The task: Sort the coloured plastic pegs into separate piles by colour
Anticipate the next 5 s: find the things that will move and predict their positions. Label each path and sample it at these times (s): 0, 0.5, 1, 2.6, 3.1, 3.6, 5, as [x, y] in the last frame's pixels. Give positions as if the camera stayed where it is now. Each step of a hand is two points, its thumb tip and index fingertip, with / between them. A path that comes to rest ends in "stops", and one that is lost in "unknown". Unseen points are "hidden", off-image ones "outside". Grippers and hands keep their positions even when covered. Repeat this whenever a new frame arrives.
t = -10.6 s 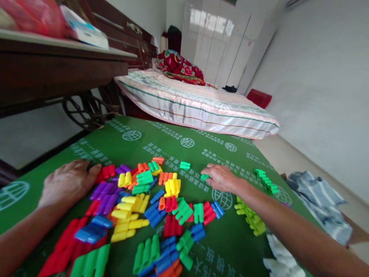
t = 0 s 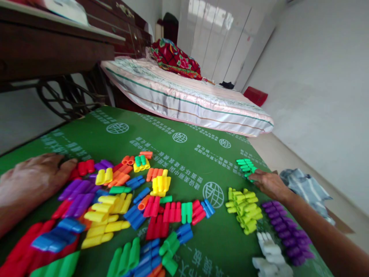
mint green double peg: [187, 212] [187, 212] [187, 212] [259, 183] [257, 184] [256, 182] [260, 185]
green double peg: [170, 244] [170, 244] [170, 244] [170, 244] [170, 244] [170, 244] [261, 174]
right hand: [257, 182]/[251, 183] [254, 181]/[251, 183] [241, 180]/[235, 181] [256, 185]/[255, 180] [255, 187]/[255, 185] [250, 182]/[249, 180] [267, 178]/[257, 172]

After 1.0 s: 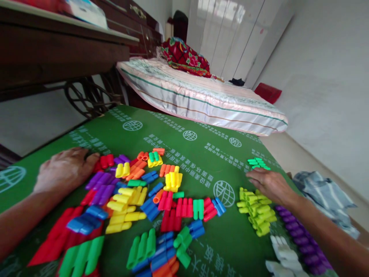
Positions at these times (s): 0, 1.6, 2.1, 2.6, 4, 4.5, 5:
mint green double peg: [198, 209] [271, 183] [269, 185] [269, 182] [273, 185] stops
green double peg: [183, 239] [183, 239] [183, 239] [183, 239] [274, 174] [274, 177] hidden
right hand: [252, 180]/[246, 179] [268, 185]/[267, 180] [268, 188]/[267, 185] [263, 181]/[261, 180] [280, 178]/[269, 172] [284, 181]/[267, 174] unknown

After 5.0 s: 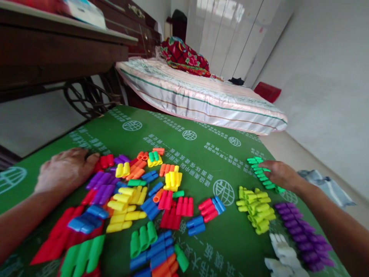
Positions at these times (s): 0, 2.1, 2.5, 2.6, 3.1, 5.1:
green single peg: [178, 194] [270, 171] [267, 172] hidden hidden hidden
green single peg: [181, 259] [181, 259] [181, 259] [181, 259] [181, 259] [265, 160]

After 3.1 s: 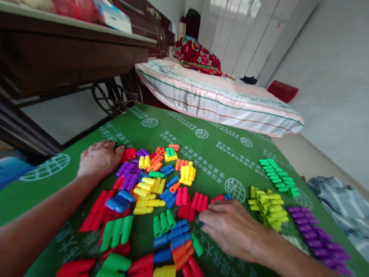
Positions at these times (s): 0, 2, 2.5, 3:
green single peg: [197, 245] [278, 161] hidden hidden
right hand: [208, 225]/[210, 231] [278, 159]/[277, 161] [273, 159]/[275, 161] unknown

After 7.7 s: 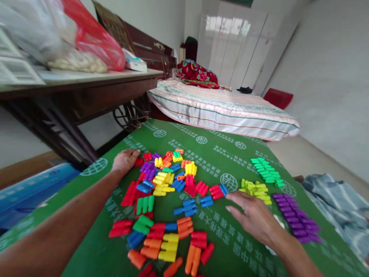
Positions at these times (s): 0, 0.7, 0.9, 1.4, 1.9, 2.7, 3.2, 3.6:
green four-peg block: [145, 205] [145, 205] [145, 205] [153, 203] [165, 206] [197, 212] [203, 210] [207, 203]
left hand: [139, 151]/[136, 154] [125, 206]/[129, 200] [135, 213]/[136, 208] [154, 214]/[146, 203] [162, 220]/[163, 202] [195, 228]/[200, 208] [205, 214]/[206, 209] [209, 202]/[208, 193]
right hand: [231, 207]/[224, 200] [213, 208]/[211, 211] [212, 210]/[209, 211] [211, 211]/[208, 213] [211, 210]/[207, 211] [208, 214]/[203, 205] [211, 209]/[207, 205] [217, 202]/[213, 197]

